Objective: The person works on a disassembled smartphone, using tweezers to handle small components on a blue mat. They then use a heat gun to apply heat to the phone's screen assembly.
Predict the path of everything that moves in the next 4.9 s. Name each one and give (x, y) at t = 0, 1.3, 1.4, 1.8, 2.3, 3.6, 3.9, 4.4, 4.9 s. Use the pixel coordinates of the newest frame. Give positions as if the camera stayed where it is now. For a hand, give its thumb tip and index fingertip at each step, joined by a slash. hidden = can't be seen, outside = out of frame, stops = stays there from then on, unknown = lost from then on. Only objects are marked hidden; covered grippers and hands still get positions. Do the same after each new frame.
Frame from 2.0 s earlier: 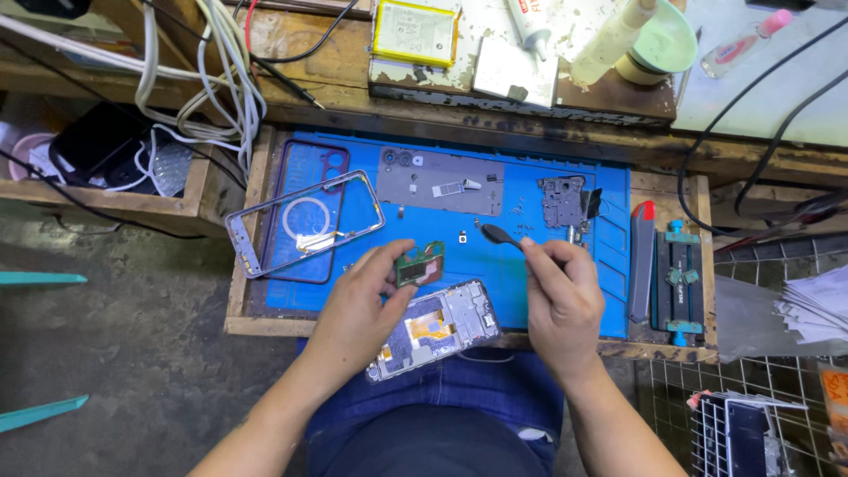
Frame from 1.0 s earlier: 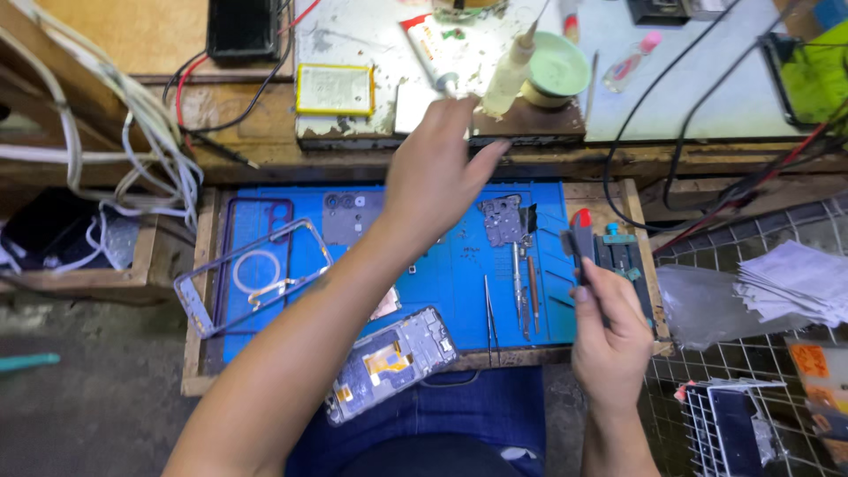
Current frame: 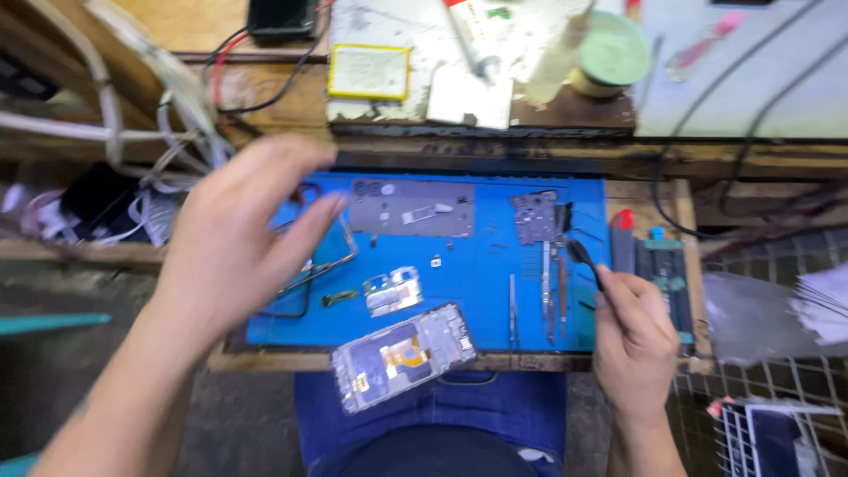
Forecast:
small black cleaning brush: (592, 269) (680, 70) (692, 83) outside (771, 383) (726, 410) (725, 410) (739, 412) (742, 438)
translucent needle-tip squeeze bottle: (556, 64) (556, 64) (556, 64) (556, 64) (594, 76) hidden hidden hidden (597, 85)
left hand: (339, 202)/(326, 153) (473, 234)/(475, 207) (519, 161)/(503, 114) (572, 89)/outside (606, 102)/(620, 43) (746, 364)/(756, 350) (746, 357)/(761, 340) (757, 357)/(772, 341) (626, 116)/(612, 70)
right hand: (599, 295)/(603, 267) (700, 102)/(694, 75) (709, 111)/(709, 82) outside (756, 399)/(770, 383) (719, 422)/(728, 405) (719, 424)/(728, 406) (732, 431)/(742, 413) (732, 440)/(735, 424)

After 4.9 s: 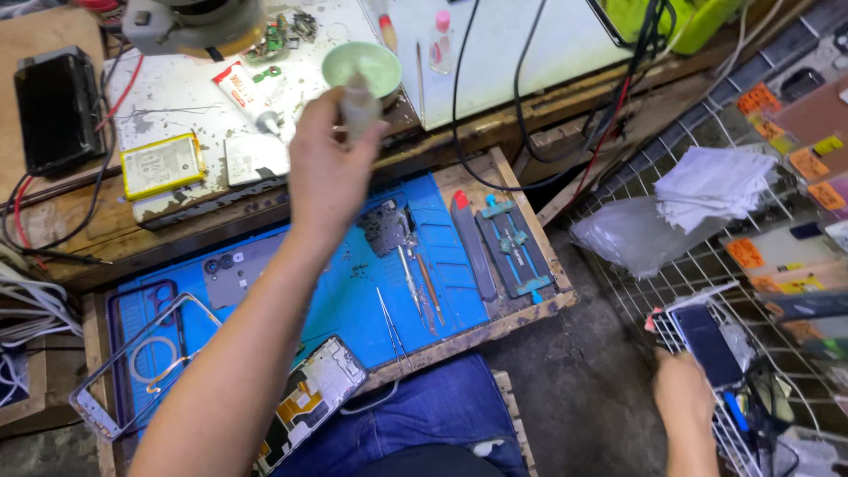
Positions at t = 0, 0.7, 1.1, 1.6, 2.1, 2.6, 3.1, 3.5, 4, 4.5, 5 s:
green phone motherboard: (284, 346) (284, 346) (284, 346) (271, 356) (326, 366) (373, 357) (381, 366) (404, 378) (383, 368) (340, 387) (333, 382)
small black cleaning brush: (661, 347) (669, 331) (632, 275) (552, 299) (718, 334) (471, 330) (444, 340) (435, 344) (423, 351) (403, 343) (368, 350)
translucent needle-tip squeeze bottle: (359, 110) (310, 118) stops
left hand: (388, 129)/(357, 96) (311, 141)/(257, 107) (229, 373)/(210, 344) (250, 388)/(232, 353) (302, 407)/(272, 366) (357, 402)/(328, 354) (364, 404)/(340, 351) (370, 416)/(359, 349) (384, 419)/(337, 356) (326, 433)/(302, 368) (312, 431)/(298, 368)
right hand: (654, 353)/(652, 337) (670, 338)/(666, 321) (635, 299)/(635, 280) (555, 311)/(554, 293) (705, 314)/(698, 294) (499, 351)/(484, 330) (467, 354)/(452, 335) (428, 365)/(420, 343) (406, 375)/(400, 352) (414, 357)/(402, 324) (406, 361)/(370, 345)

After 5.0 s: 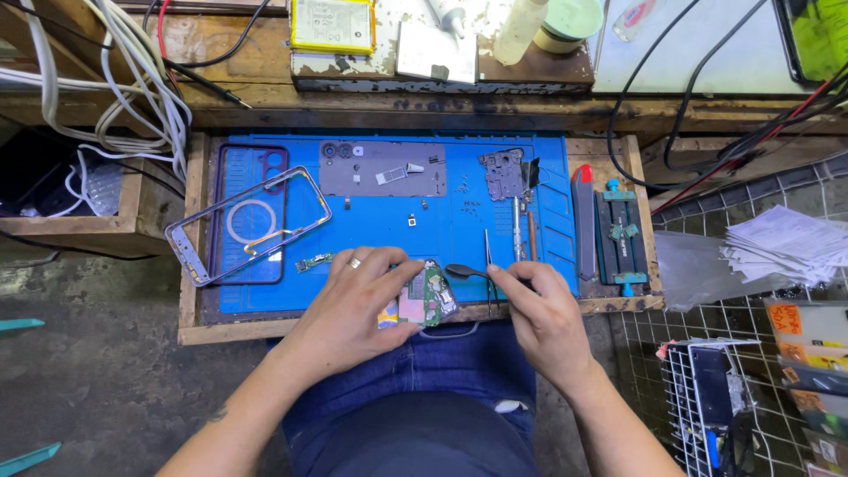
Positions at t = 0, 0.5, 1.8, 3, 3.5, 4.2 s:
green phone motherboard: (425, 294) (415, 271) (444, 307) (443, 310) (446, 312) (441, 305)
small black cleaning brush: (482, 274) (529, 267) (496, 300) (504, 279) (547, 267) (513, 267)
left hand: (412, 330)/(419, 267) (374, 278)/(432, 271) (433, 346)/(431, 281) (433, 352)/(429, 285) (434, 350)/(419, 293) (435, 346)/(417, 289)
right hand: (513, 296)/(492, 269) (539, 285)/(540, 262) (524, 314)/(500, 300) (533, 299)/(509, 282) (561, 285)/(550, 262) (543, 289)/(527, 267)

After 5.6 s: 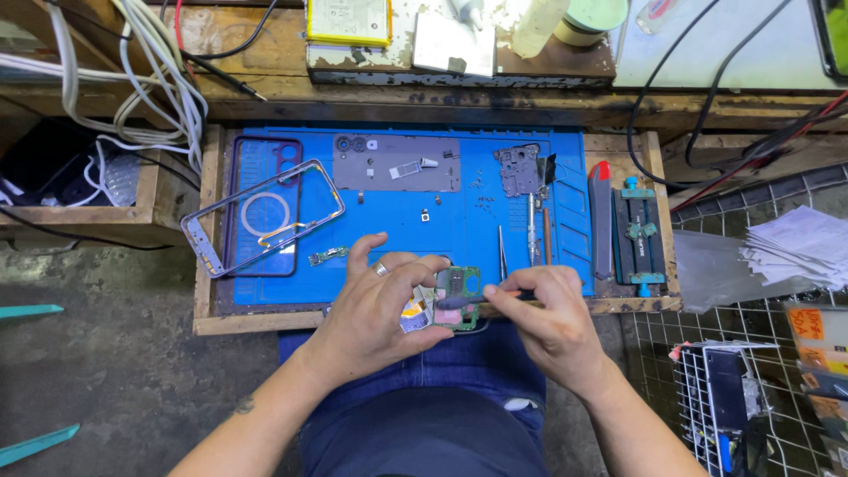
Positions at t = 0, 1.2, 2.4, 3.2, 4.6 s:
green phone motherboard: (456, 295) (445, 269) (460, 300) (461, 299) (441, 276)
small black cleaning brush: (480, 298) (506, 268) (494, 269) (480, 287) (486, 297)
left hand: (444, 336)/(435, 272) (401, 271)/(463, 258) (426, 295)/(470, 271) (427, 295)/(468, 272) (401, 274)/(442, 246)
right hand: (517, 308)/(487, 288) (519, 288)/(518, 264) (524, 291)/(504, 267) (511, 292)/(492, 269) (515, 309)/(496, 288)

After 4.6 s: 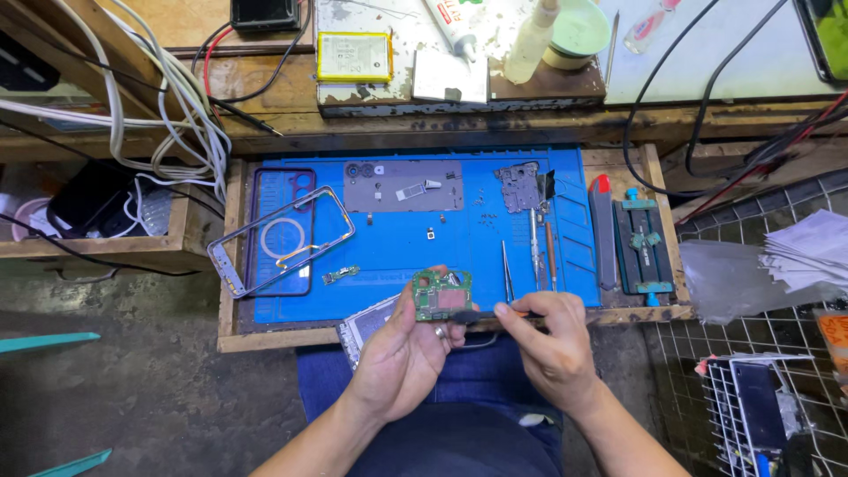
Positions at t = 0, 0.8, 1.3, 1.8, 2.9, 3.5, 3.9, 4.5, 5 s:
green phone motherboard: (441, 295) (430, 297) (364, 254) (398, 254) (395, 251) stops
small black cleaning brush: (488, 315) (504, 292) (457, 308) (469, 276) (417, 272) (431, 249) (428, 247) (422, 233) (426, 229)
left hand: (404, 295)/(442, 267) (390, 288)/(432, 269) (339, 246)/(372, 258) (401, 261)/(387, 242) (396, 256)/(382, 234) (395, 256)/(382, 222) stops
right hand: (517, 327)/(495, 306) (528, 304)/(510, 283) (482, 325)/(470, 303) (497, 291)/(480, 270) (448, 277)/(425, 260) (464, 254)/(438, 240) (459, 254)/(435, 237) (453, 248)/(428, 229) (452, 247)/(430, 228)

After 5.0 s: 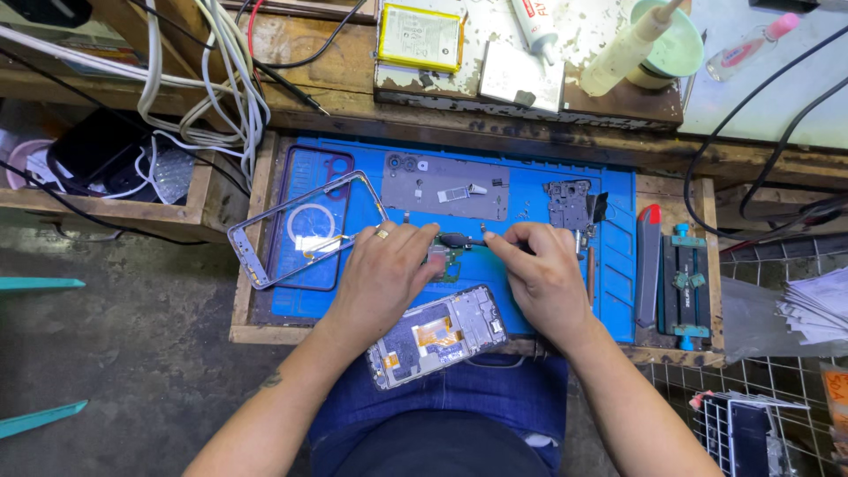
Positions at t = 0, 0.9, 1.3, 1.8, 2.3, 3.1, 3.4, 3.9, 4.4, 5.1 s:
small black cleaning brush: (477, 242) (582, 254) (597, 245) (467, 242) (474, 245) (475, 258) (475, 251) (484, 243) (471, 252) (463, 253)
left hand: (442, 267)/(435, 229) (429, 264)/(419, 224) (429, 276)/(418, 231) (435, 280)/(423, 244) (437, 279)/(429, 235) stops
right hand: (501, 265)/(483, 243) (594, 278)/(598, 256) (610, 279)/(607, 251) (500, 256)/(477, 238) (504, 263)/(484, 247) (508, 265)/(486, 250) (506, 265)/(485, 248) (511, 262)/(487, 245) (508, 265)/(486, 246) (499, 267)/(476, 249)

